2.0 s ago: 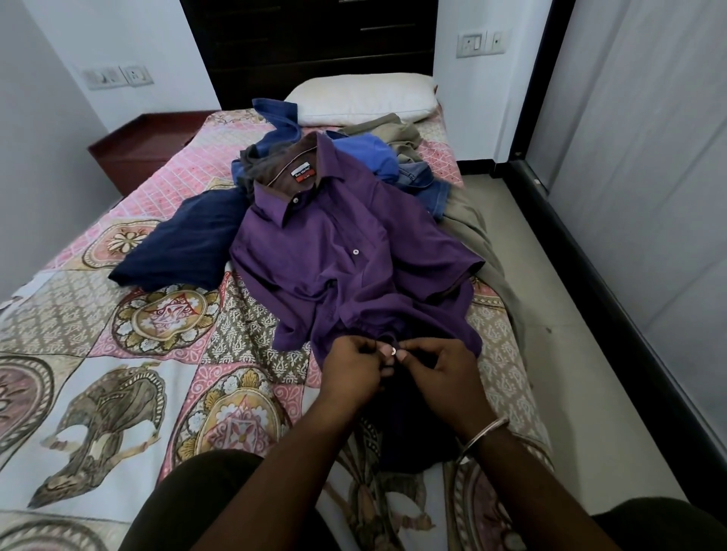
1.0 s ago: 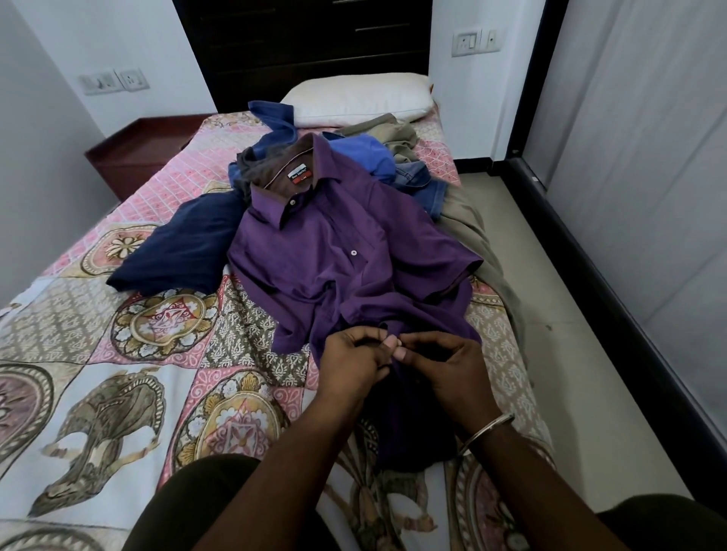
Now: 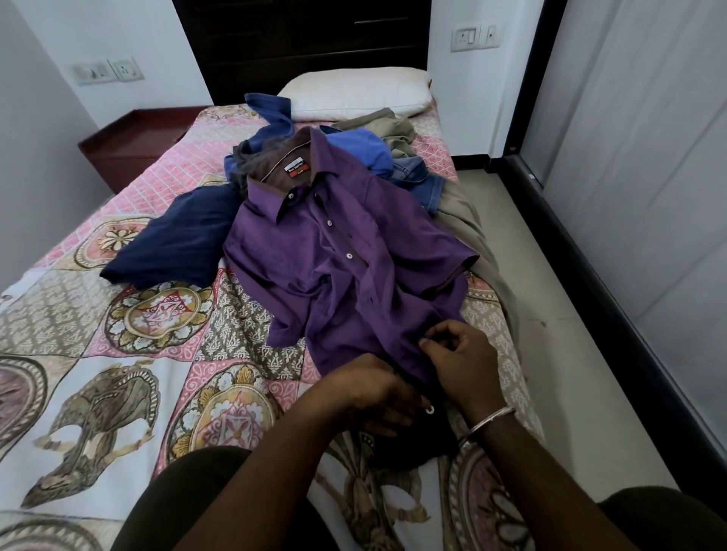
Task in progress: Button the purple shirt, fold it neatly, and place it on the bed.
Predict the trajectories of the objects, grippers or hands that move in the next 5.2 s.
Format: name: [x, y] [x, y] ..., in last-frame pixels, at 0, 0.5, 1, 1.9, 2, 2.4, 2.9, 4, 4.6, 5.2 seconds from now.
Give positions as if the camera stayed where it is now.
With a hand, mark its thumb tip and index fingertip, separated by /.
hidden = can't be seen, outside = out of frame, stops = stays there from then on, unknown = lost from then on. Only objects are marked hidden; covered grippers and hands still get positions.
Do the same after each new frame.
left hand: [412, 397]/[423, 402] [379, 339]/[382, 342] [403, 341]/[400, 344] [343, 347]/[358, 337] [345, 350]/[356, 337] [389, 328]/[380, 329] [370, 347]/[378, 347] [398, 338]/[397, 335] [404, 333]/[404, 336] [408, 324]/[411, 336]
right hand: [418, 339]/[423, 340] [383, 358]/[394, 345] [402, 355]/[407, 350] [390, 358]/[409, 330] [397, 357]/[411, 333] [426, 346]/[430, 343] [425, 335]/[423, 328] [420, 334]/[422, 329] [413, 333]/[411, 326] [405, 338]/[403, 327]

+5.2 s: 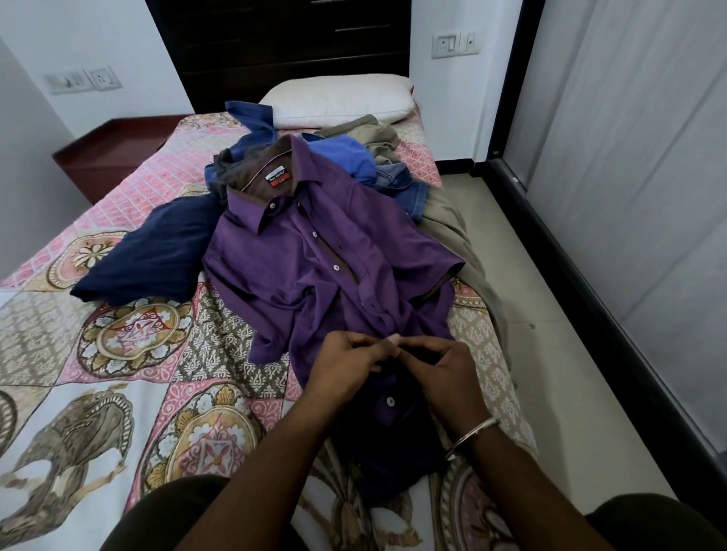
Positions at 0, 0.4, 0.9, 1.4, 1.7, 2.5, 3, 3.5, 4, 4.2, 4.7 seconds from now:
purple button-up shirt: [348, 291] [348, 292] [349, 294] [347, 294] [346, 297] [335, 322] [338, 319] [341, 318] stops
left hand: [394, 336]/[398, 348] [388, 346]/[393, 351] [386, 353]/[390, 356] [372, 336]/[375, 346] [378, 336]/[376, 347] [344, 356]/[343, 345] [347, 365]/[345, 346] [365, 348]/[354, 354] [356, 355]/[356, 355] [369, 353]/[340, 338] [370, 344]/[361, 345]
right hand: [391, 350]/[389, 340] [389, 355]/[394, 344] [390, 349]/[396, 346] [389, 356]/[407, 365] [373, 448]/[411, 399] [371, 483]/[389, 454] [358, 387]/[382, 379] [396, 359]/[397, 363] [407, 357]/[408, 348] [395, 358]/[397, 349] [382, 348]/[378, 332]

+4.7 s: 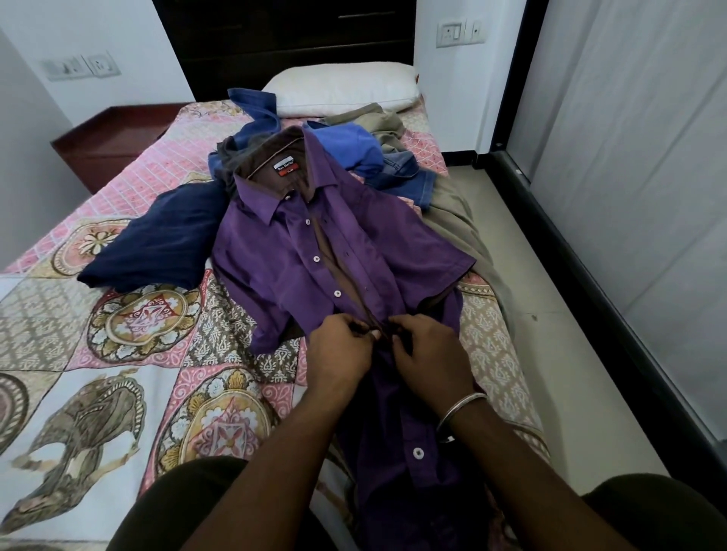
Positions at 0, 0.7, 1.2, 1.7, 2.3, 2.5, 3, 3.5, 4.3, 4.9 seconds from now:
purple button-up shirt: [353, 301] [361, 296] [360, 297] [359, 298] [360, 297] [359, 296] [360, 300] [368, 325] stops
left hand: [380, 329]/[371, 330] [385, 323]/[385, 324] [390, 329]/[392, 329] [382, 326]/[387, 327] [381, 326]/[384, 328] [381, 327]/[387, 332] [382, 334]/[384, 333] [411, 391]/[421, 403] [373, 343]/[380, 331] [378, 343]/[376, 342]
right hand: [392, 333]/[388, 317] [402, 321]/[406, 320] [398, 329]/[401, 322] [394, 331]/[390, 323] [393, 333]/[391, 323] [388, 336]/[390, 326] [392, 333]/[391, 332] [416, 314]/[416, 320] [391, 349]/[386, 331] [410, 339]/[413, 338]

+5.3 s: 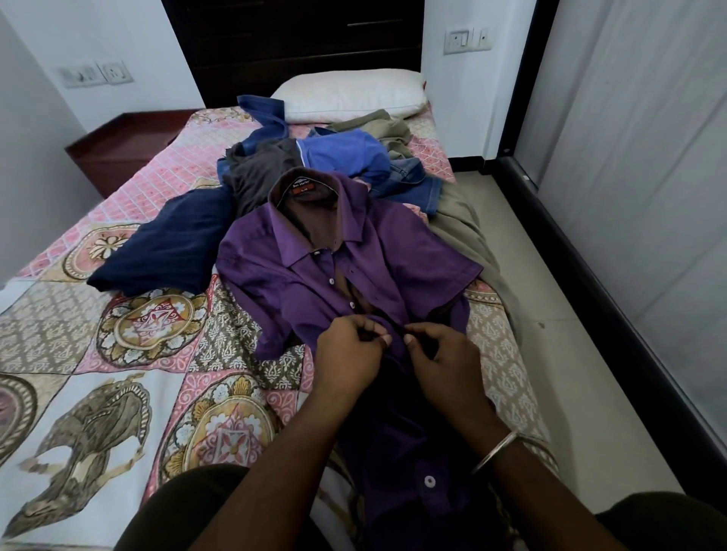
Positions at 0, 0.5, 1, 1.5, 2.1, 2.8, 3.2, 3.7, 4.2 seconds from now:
purple button-up shirt: [373, 322] [374, 324] [373, 323] [373, 323] [374, 323] [375, 324] [375, 323] [378, 342] [374, 342]
left hand: [390, 334]/[388, 334] [394, 336]/[394, 336] [395, 336]/[395, 335] [395, 338]/[397, 340] [396, 319]/[396, 327] [394, 338]/[390, 332] [388, 344]/[386, 326] [402, 398]/[419, 408] [371, 324]/[376, 334]
right hand: [407, 337]/[403, 325] [407, 332]/[405, 326] [407, 342]/[405, 336] [401, 340]/[401, 331] [399, 338]/[395, 325] [397, 346]/[400, 336] [397, 334]/[394, 334] [419, 379]/[430, 369] [379, 340]/[375, 323]

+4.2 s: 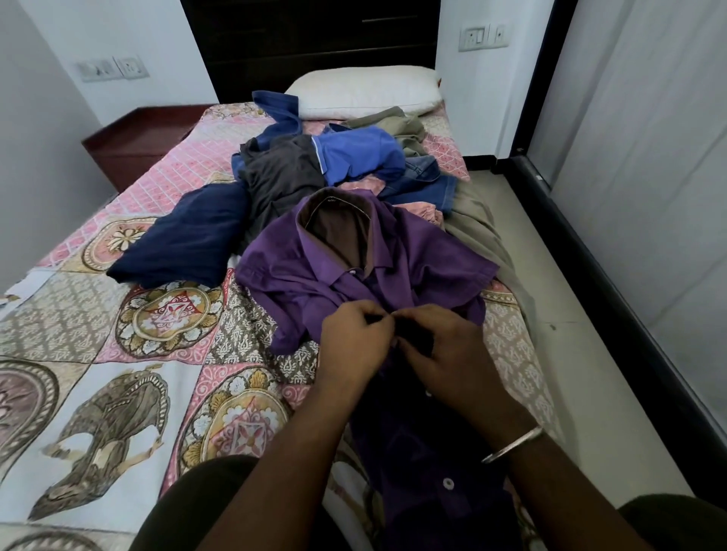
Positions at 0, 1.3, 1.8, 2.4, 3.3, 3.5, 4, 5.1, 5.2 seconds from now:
purple button-up shirt: [391, 339] [399, 335] [400, 335] [398, 334] [399, 336] [398, 336] [398, 338] [399, 357] [399, 357]
left hand: [388, 321]/[393, 331] [408, 337]/[406, 332] [414, 336]/[413, 330] [414, 335]/[412, 330] [415, 317]/[414, 324] [404, 323]/[402, 321] [405, 333]/[402, 324] [388, 316]/[382, 326] [401, 326]/[394, 319]
right hand: [396, 337]/[392, 320] [420, 333]/[419, 328] [418, 333]/[418, 325] [419, 331]/[419, 323] [419, 338]/[407, 326] [422, 330]/[410, 325] [409, 348]/[417, 338] [395, 339]/[410, 332] [401, 349]/[416, 336]

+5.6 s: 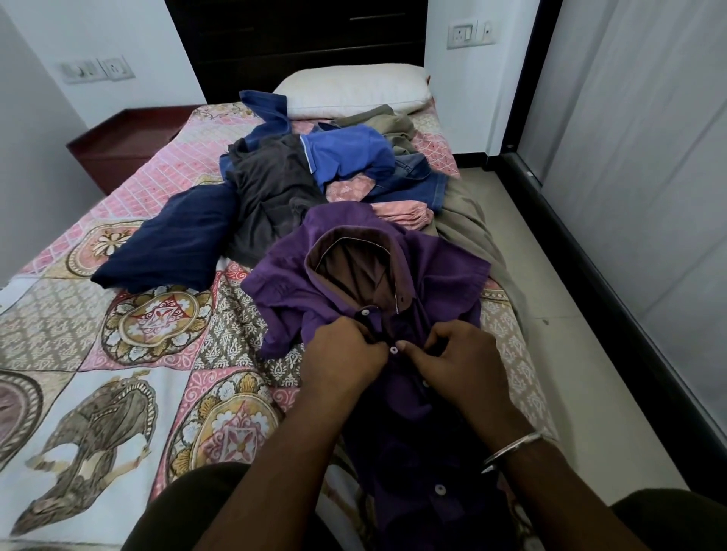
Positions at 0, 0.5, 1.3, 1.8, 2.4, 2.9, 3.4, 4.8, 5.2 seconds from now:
left hand: [383, 339]/[374, 338] [394, 341]/[393, 334] [405, 339]/[405, 336] [399, 326]/[399, 326] [399, 323]/[398, 324] [396, 328]/[396, 327] [391, 334]/[399, 337] [396, 305]/[389, 309] [408, 309]/[410, 316]
right hand: [397, 339]/[432, 358] [419, 354]/[422, 346] [410, 335]/[410, 328] [414, 321]/[404, 322] [408, 333]/[405, 322] [401, 337]/[406, 327] [399, 344]/[404, 329] [446, 307]/[428, 295] [424, 325]/[412, 311]

